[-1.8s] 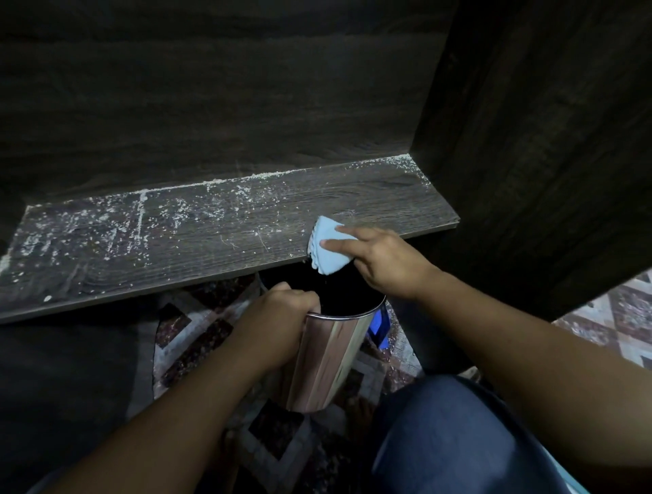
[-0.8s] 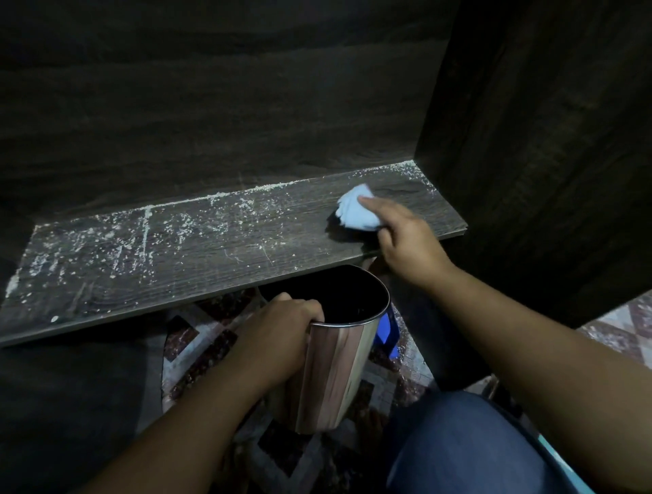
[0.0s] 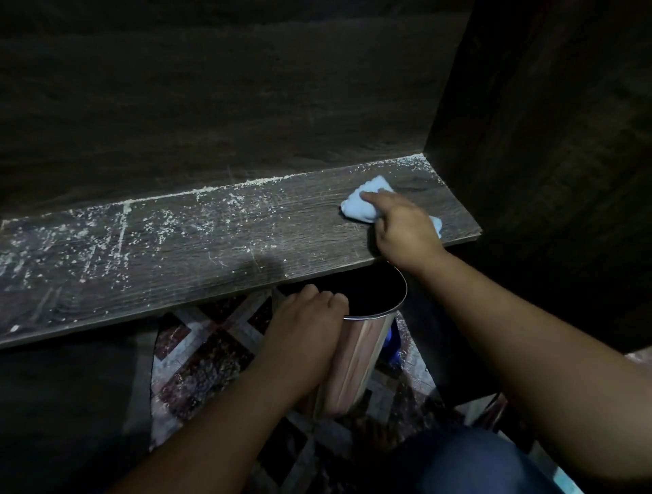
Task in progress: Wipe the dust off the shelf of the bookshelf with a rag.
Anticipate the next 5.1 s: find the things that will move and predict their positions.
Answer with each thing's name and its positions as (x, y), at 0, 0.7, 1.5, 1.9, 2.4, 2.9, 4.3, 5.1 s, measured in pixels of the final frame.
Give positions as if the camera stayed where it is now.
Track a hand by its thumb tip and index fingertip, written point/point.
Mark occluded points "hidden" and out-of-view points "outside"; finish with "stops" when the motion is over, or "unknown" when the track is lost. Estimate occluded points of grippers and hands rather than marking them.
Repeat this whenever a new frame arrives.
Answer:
light blue rag: (372, 201) (372, 166) (354, 172) (336, 216) (396, 187) (335, 230) (308, 195) (409, 197)
wood-patterned waste bin: (342, 338) (340, 341) (334, 344) (333, 351) (328, 358) (324, 367) (297, 364) (292, 374)
left hand: (328, 323)/(347, 306) (315, 348)/(329, 331) (307, 343)/(321, 332) (309, 335)/(326, 325) (308, 338)/(324, 330) (291, 351)/(310, 346) (277, 336)/(292, 328) (267, 351)/(282, 347)
right hand: (380, 215)/(364, 188) (377, 181)/(368, 161) (357, 189)/(345, 169) (358, 236)/(332, 219) (394, 206)/(385, 182) (354, 256)/(328, 237) (324, 209)/(306, 194) (404, 214)/(408, 187)

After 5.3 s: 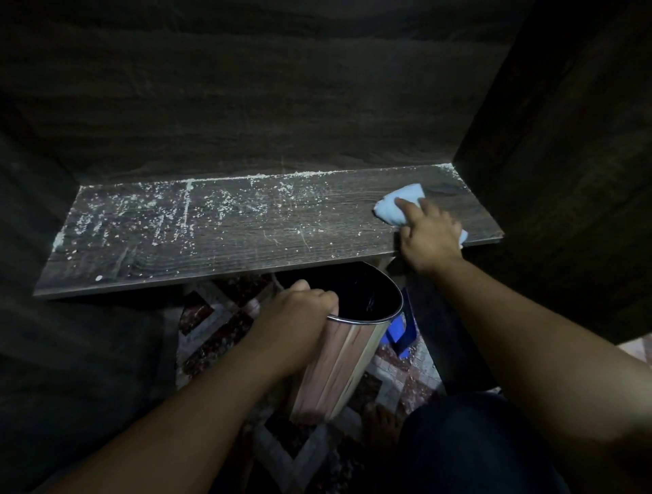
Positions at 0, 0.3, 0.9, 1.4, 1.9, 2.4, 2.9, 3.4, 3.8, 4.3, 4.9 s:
light blue rag: (403, 205) (364, 221) (371, 206) (376, 241) (446, 180) (409, 194) (439, 164) (425, 165) (408, 174) (401, 168) (372, 229)
wood-patterned waste bin: (338, 340) (337, 342) (340, 339) (349, 336) (380, 324) (391, 315) (388, 314) (387, 310) (384, 310) (381, 313) (375, 326)
left hand: (315, 317)/(334, 317) (311, 320)/(331, 318) (312, 317)/(330, 314) (323, 313)/(341, 311) (366, 308)/(378, 303) (370, 306)/(389, 298) (364, 316)/(381, 305) (361, 311)/(380, 301) (361, 304)/(379, 296) (355, 309)/(373, 300) (357, 307)/(370, 304)
right hand: (403, 224)/(401, 195) (376, 241)/(360, 212) (385, 219)/(371, 197) (398, 247)/(375, 229) (448, 196)/(451, 169) (426, 198)/(413, 178) (432, 180)/(437, 160) (433, 177)/(428, 158) (412, 187)/(407, 165) (400, 181)/(395, 163) (397, 247)/(369, 226)

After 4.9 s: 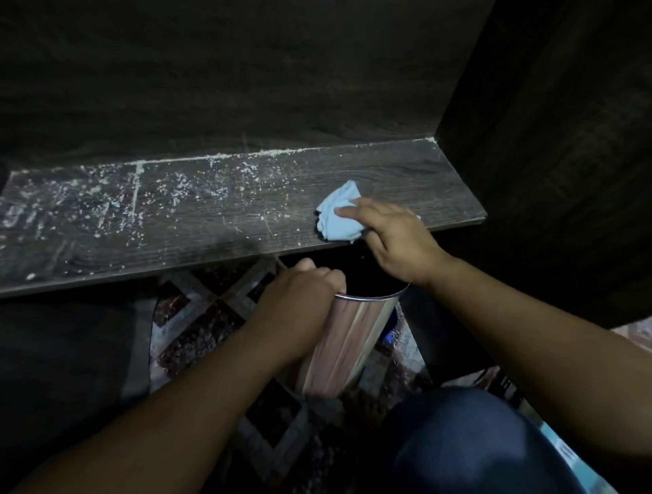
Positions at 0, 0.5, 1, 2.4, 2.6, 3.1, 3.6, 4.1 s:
light blue rag: (342, 213) (376, 173) (339, 218) (309, 147) (311, 155) (337, 173) (350, 148) (316, 219)
wood-patterned waste bin: (343, 319) (333, 322) (323, 333) (311, 327) (309, 327) (311, 330) (307, 327) (314, 340)
left hand: (325, 300)/(338, 296) (312, 301)/(328, 297) (294, 317)/(318, 308) (282, 305)/(310, 292) (297, 306)/(309, 296) (288, 310)/(310, 303) (285, 306)/(304, 297) (294, 316)/(313, 309)
right hand: (369, 232)/(339, 210) (390, 184)/(376, 161) (355, 245)/(332, 211) (313, 160)/(298, 142) (318, 169)/(300, 151) (357, 192)/(332, 169) (347, 161)/(348, 137) (334, 237)/(308, 215)

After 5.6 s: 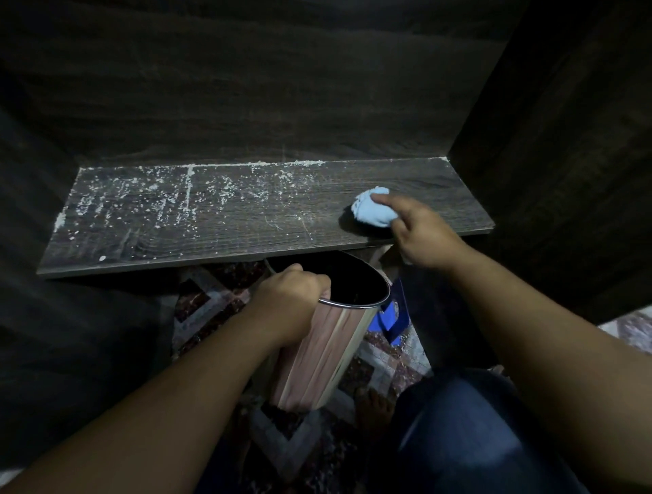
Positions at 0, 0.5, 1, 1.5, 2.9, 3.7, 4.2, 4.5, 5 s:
light blue rag: (375, 208) (361, 244) (371, 218) (368, 201) (328, 155) (353, 137) (339, 161) (339, 175) (342, 211)
wood-patterned waste bin: (324, 328) (330, 337) (330, 339) (334, 322) (326, 312) (324, 313) (322, 314) (325, 317) (328, 327)
left hand: (311, 303)/(330, 297) (311, 318)/(331, 310) (316, 315)/(337, 307) (324, 298)/(340, 293) (313, 295)/(331, 289) (309, 295)/(329, 290) (309, 294)/(328, 288) (311, 297)/(328, 292) (313, 305)/(330, 296)
right hand: (393, 221)/(373, 194) (375, 252)/(357, 227) (379, 248)/(370, 216) (385, 227)/(372, 195) (329, 174)/(324, 154) (368, 164)/(352, 130) (343, 182)/(334, 161) (348, 193)/(333, 172) (358, 229)/(334, 208)

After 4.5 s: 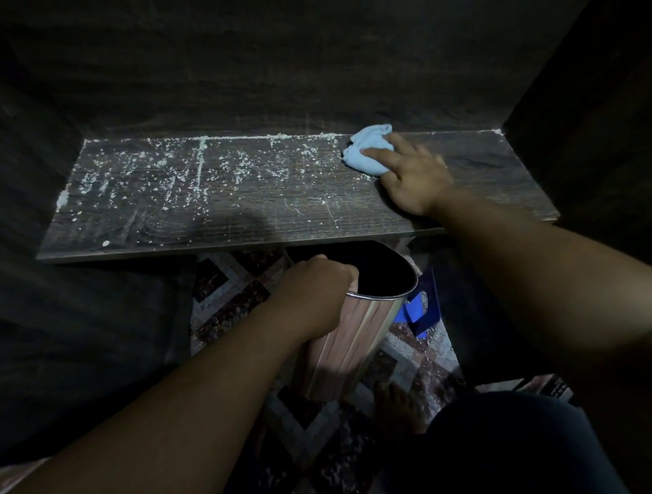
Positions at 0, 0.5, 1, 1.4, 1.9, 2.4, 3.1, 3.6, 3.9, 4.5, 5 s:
light blue rag: (371, 151) (373, 195) (413, 179) (433, 177) (444, 144) (411, 131) (374, 202) (355, 178) (348, 208) (389, 188) (432, 176)
wood-patterned waste bin: (349, 318) (353, 331) (351, 342) (352, 330) (349, 329) (348, 314) (342, 332) (332, 337) (331, 341) (334, 344) (370, 353)
left hand: (334, 294)/(354, 289) (336, 304)/(356, 295) (335, 312)/(355, 306) (331, 304)/(351, 299) (327, 300)/(350, 294) (330, 288)/(350, 283) (320, 308)/(341, 301) (317, 304)/(340, 296) (321, 304)/(345, 296) (337, 310)/(352, 303) (366, 317)/(383, 309)
right hand: (381, 172)/(364, 147) (391, 216)/(364, 191) (433, 189)/(410, 166) (427, 204)/(422, 167) (461, 161)/(445, 131) (389, 150)/(402, 129) (402, 226)/(370, 202) (369, 203)/(349, 174) (375, 237)/(344, 216) (397, 221)/(381, 184) (456, 218)/(433, 173)

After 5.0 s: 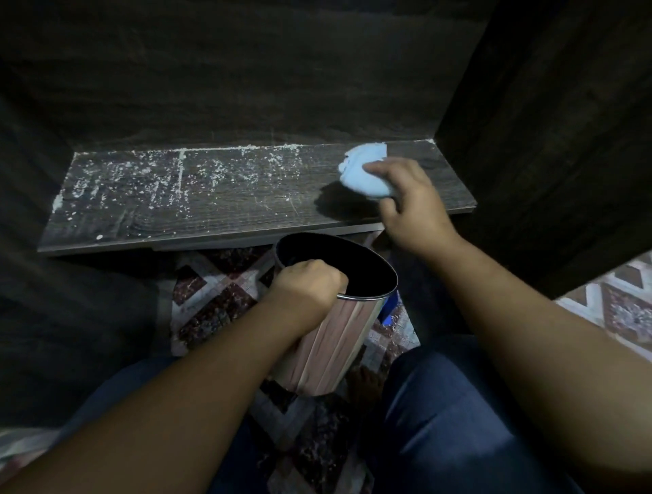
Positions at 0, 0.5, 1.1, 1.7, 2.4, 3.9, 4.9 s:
light blue rag: (367, 171) (424, 169) (386, 174) (419, 141) (420, 136) (424, 125) (391, 142)
wood-patterned waste bin: (329, 314) (351, 299) (368, 276) (372, 269) (369, 271) (368, 269) (362, 268)
left hand: (324, 284)/(339, 280) (340, 270)/(360, 266) (352, 256)/(368, 255) (360, 250)/(373, 247) (353, 252)/(369, 248) (350, 257)/(368, 251) (343, 257)/(361, 249)
right hand: (387, 202)/(368, 169) (426, 185)/(426, 159) (394, 190)/(383, 163) (401, 156)/(415, 134) (401, 150)/(428, 128) (429, 144)/(429, 116) (397, 152)/(392, 139)

